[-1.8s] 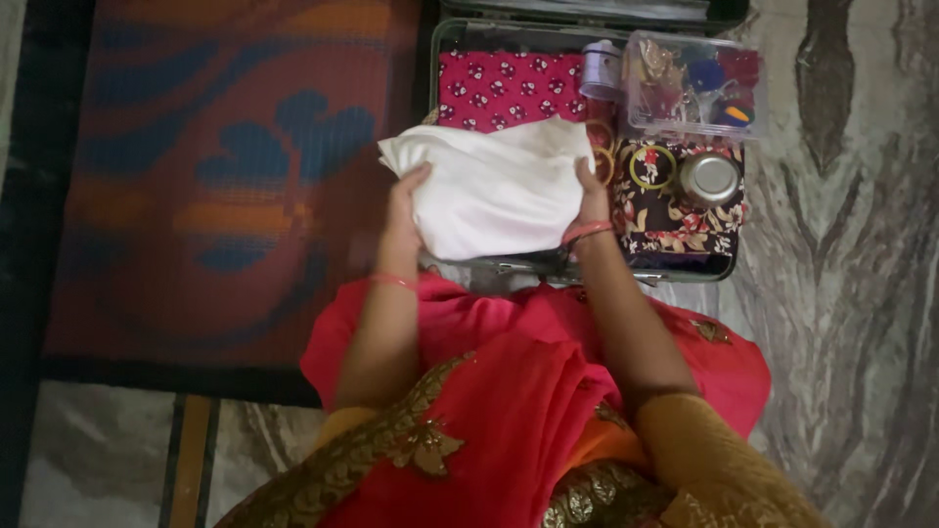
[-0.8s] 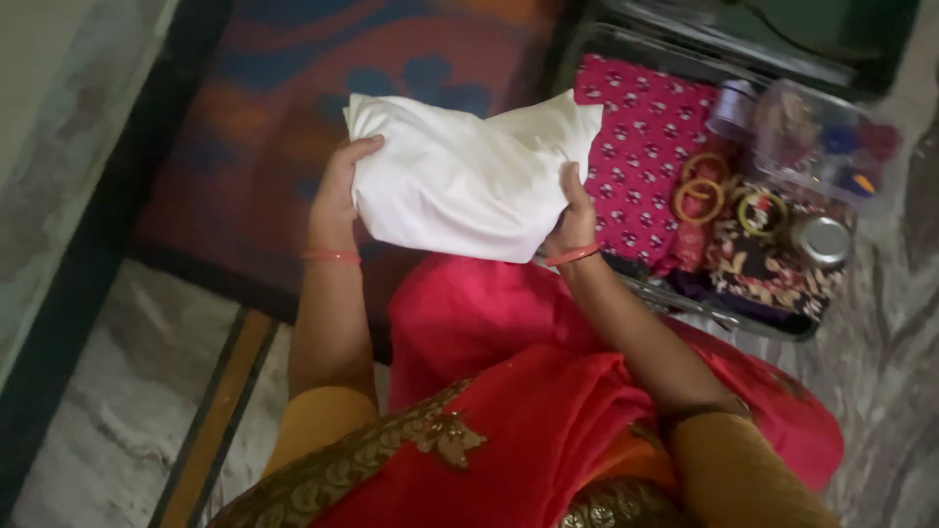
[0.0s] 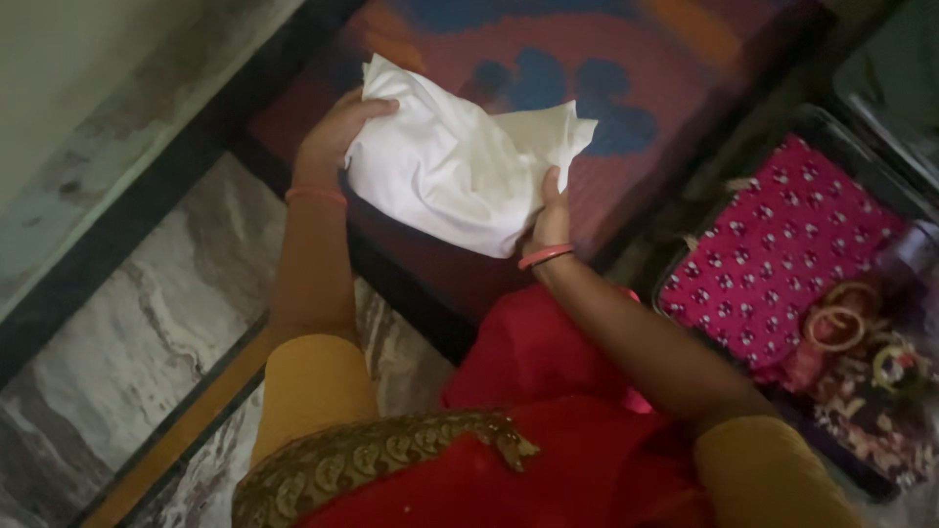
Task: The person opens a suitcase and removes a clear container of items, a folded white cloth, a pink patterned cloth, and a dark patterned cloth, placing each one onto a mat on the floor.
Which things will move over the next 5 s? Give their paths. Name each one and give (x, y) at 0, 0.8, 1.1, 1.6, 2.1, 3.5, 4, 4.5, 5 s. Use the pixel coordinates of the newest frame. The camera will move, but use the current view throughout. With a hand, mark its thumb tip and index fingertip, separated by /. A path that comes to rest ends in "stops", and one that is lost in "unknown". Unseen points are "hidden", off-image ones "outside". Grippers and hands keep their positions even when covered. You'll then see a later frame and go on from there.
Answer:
folded white cloth: (456, 166) (377, 164) (370, 151) (364, 152) (361, 148) (353, 145) (350, 126) (345, 133) (356, 133)
left hand: (393, 107)/(401, 92) (307, 110)/(291, 89) (291, 104)/(264, 73) (254, 135)/(248, 142) (280, 144)/(276, 176) (336, 126)/(276, 111) (404, 98)/(374, 51) (351, 150)/(303, 133) (306, 155)/(263, 152)
right hand: (555, 172)/(529, 166) (422, 201)/(427, 192) (431, 199)/(456, 181) (431, 157)/(458, 135) (426, 167)/(453, 137) (451, 171)/(466, 140) (451, 156)/(464, 128) (444, 162)/(451, 119) (423, 184)/(429, 137)

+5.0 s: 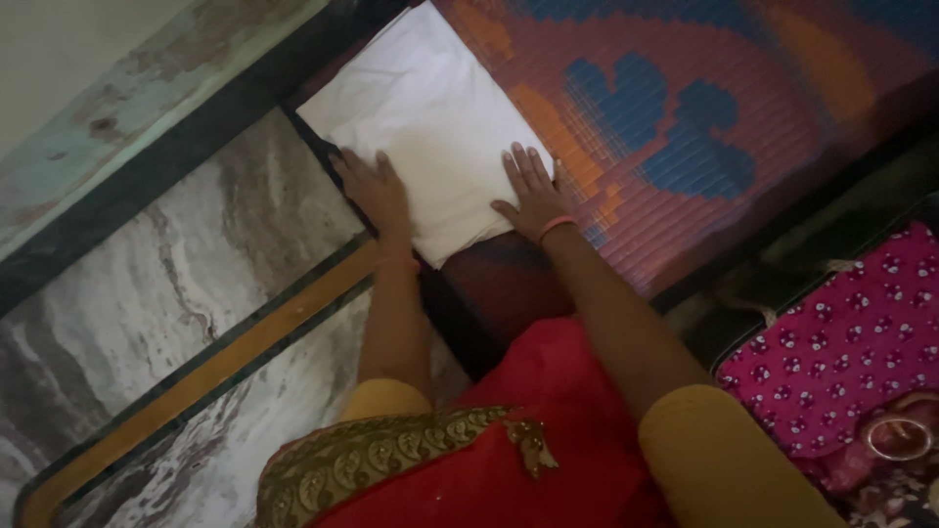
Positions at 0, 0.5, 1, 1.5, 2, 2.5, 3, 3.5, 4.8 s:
left hand: (383, 152)/(342, 143) (331, 123)/(312, 106) (442, 180)/(412, 153) (428, 190)/(381, 169) (457, 203)/(418, 180) (526, 224)/(487, 186) (667, 262)/(650, 197) (725, 320)/(755, 265) (739, 337)/(748, 280)
right hand: (492, 203)/(506, 155) (464, 242)/(454, 193) (462, 238)/(462, 187) (477, 233)/(494, 175) (547, 216)/(578, 180) (615, 242)/(666, 207) (672, 272)/(745, 254) (712, 308)/(784, 301) (739, 357)/(808, 369)

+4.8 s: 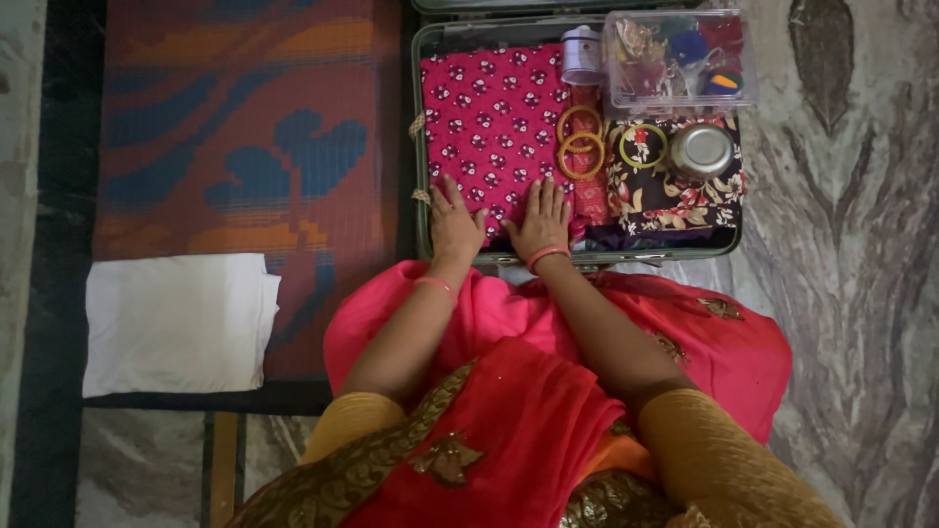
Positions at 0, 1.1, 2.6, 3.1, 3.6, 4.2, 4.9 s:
left hand: (486, 211)/(444, 177) (452, 199)/(433, 178) (474, 198)/(448, 189) (471, 196)/(470, 183) (483, 211)/(455, 196) (472, 206)/(461, 208) (483, 217)/(476, 201)
right hand: (504, 222)/(541, 180) (509, 221)/(543, 182) (512, 219)/(546, 181) (482, 250)/(510, 187) (505, 224)/(509, 188) (501, 221)/(509, 188) (476, 244)/(475, 199)

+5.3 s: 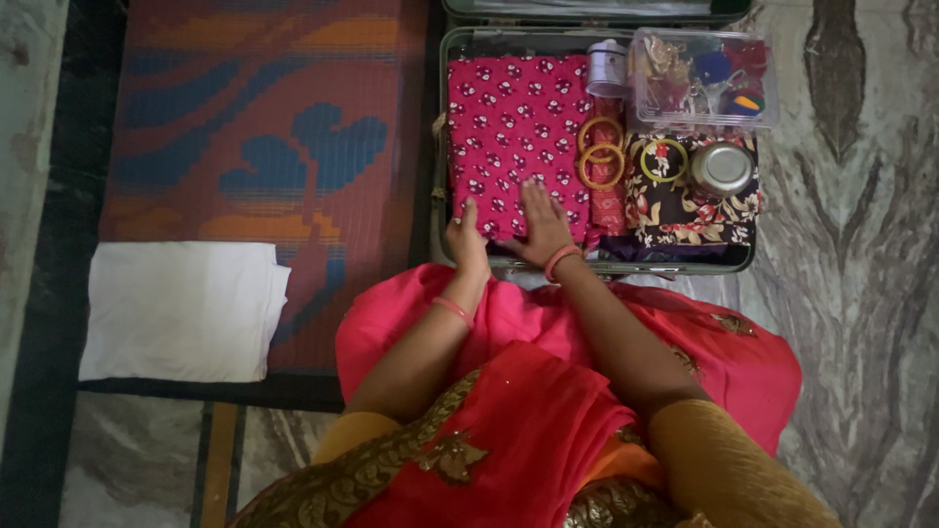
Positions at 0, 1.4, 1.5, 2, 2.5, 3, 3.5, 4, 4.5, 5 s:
left hand: (470, 201)/(477, 207) (504, 215)/(504, 209) (515, 218)/(519, 213) (504, 213)/(509, 212) (494, 216)/(496, 211) (510, 219)/(515, 219) (497, 218)/(499, 211) (523, 219)/(524, 219) (498, 205)/(516, 211) (493, 206)/(507, 201)
right hand: (506, 241)/(524, 183) (528, 197)/(546, 161) (530, 199)/(550, 161) (548, 201)/(552, 185) (563, 201)/(575, 191) (559, 210)/(583, 193) (569, 202)/(580, 200) (571, 202)/(572, 203) (584, 200)/(568, 199) (553, 201)/(529, 194)

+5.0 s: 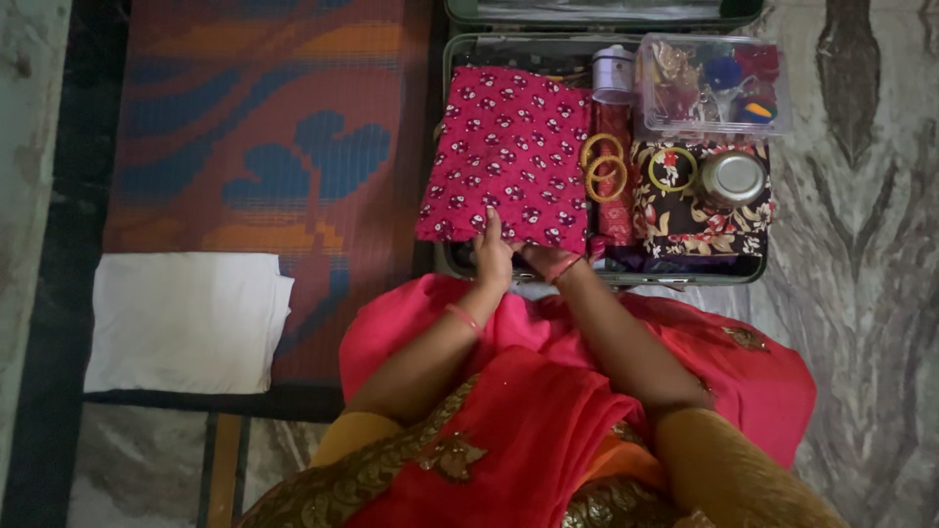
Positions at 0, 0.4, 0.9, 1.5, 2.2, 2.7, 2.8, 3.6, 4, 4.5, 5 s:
pink floral patterned cloth: (508, 160) (495, 181) (490, 195) (476, 198) (472, 200) (448, 199) (434, 198) (350, 223) (332, 229) (308, 239) (288, 251)
left hand: (488, 213)/(503, 208) (466, 232)/(472, 223) (431, 246)/(425, 232) (443, 240)/(437, 234) (417, 226)/(398, 225) (372, 210)/(362, 210) (360, 209)/(348, 212) (272, 230)/(263, 238) (251, 236)/(248, 245) (224, 249)/(220, 256) (202, 266)/(196, 269)
right hand: (549, 207)/(525, 200) (528, 185)/(504, 176) (565, 144)/(540, 130) (512, 138)/(529, 114) (537, 125)/(551, 123) (532, 129)/(546, 134) (520, 130)/(535, 136) (429, 152)/(449, 161) (405, 157)/(421, 161) (377, 167)/(397, 175) (352, 178)/(373, 182)

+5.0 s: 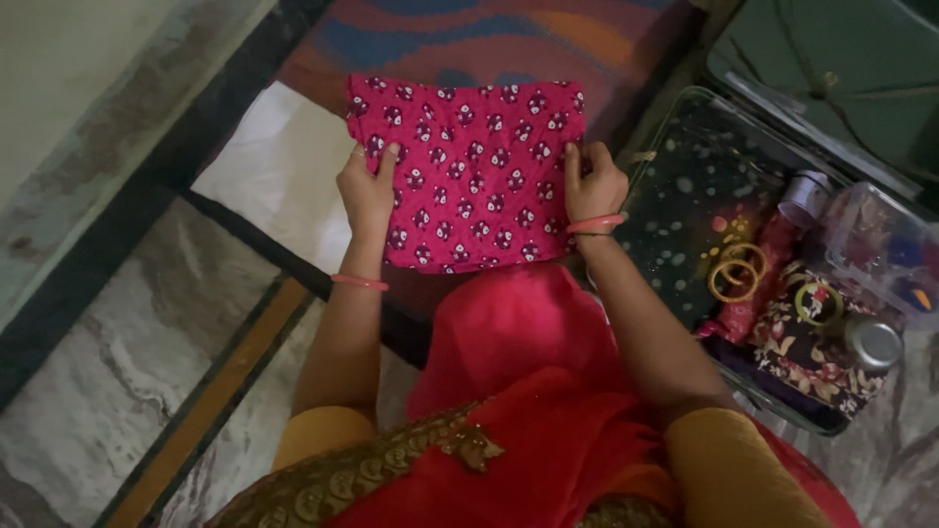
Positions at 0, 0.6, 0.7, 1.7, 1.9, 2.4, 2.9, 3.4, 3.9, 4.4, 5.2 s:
pink floral patterned cloth: (469, 176) (439, 179) (434, 179) (364, 187) (349, 190) (310, 191) (271, 194) (243, 184) (242, 175) (233, 192) (233, 192)
left hand: (393, 145)/(380, 143) (365, 148)/(353, 149) (361, 148)/(348, 149) (298, 149)/(281, 140) (284, 147)/(268, 138) (248, 147)/(232, 135) (223, 143)/(200, 124) (196, 123)/(172, 105) (198, 117)/(174, 101) (256, 134)/(205, 111) (259, 189)/(214, 176)
right hand: (570, 145)/(582, 160) (540, 148)/(555, 160) (536, 149)/(550, 160) (471, 172)/(485, 179) (456, 179)/(472, 187) (420, 195)/(437, 196) (388, 212)/(402, 210) (354, 212)/(370, 212) (352, 220)/(359, 219) (334, 235)/(332, 216) (339, 263)/(333, 207)

